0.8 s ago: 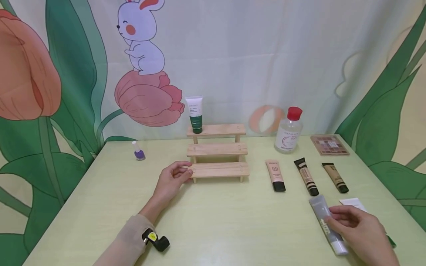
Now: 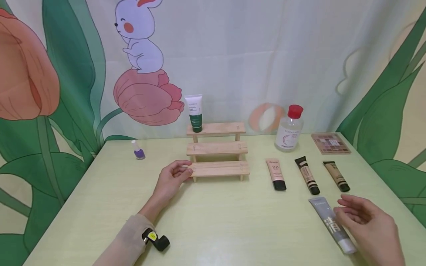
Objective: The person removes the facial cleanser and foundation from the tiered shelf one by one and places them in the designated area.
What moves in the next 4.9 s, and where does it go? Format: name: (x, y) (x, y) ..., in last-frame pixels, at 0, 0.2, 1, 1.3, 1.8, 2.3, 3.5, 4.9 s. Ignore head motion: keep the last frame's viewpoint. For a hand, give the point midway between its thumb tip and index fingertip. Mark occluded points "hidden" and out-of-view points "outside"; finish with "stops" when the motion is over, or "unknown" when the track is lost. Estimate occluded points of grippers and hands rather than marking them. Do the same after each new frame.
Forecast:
small white and green cleanser tube: (195, 113) (195, 113) (195, 113) (195, 113) (196, 114) (199, 114) (277, 133) (293, 201)
right hand: (327, 196) (323, 187) (228, 122) (209, 113) (196, 112) (200, 113) (272, 131) (286, 189)

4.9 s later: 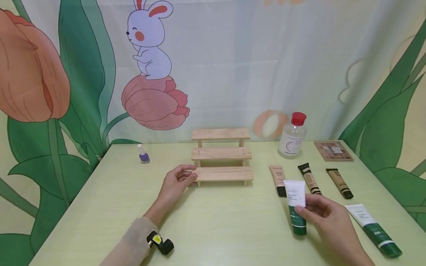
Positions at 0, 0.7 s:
small white and green cleanser tube: (297, 207) (296, 225)
right hand: (290, 195) (287, 209)

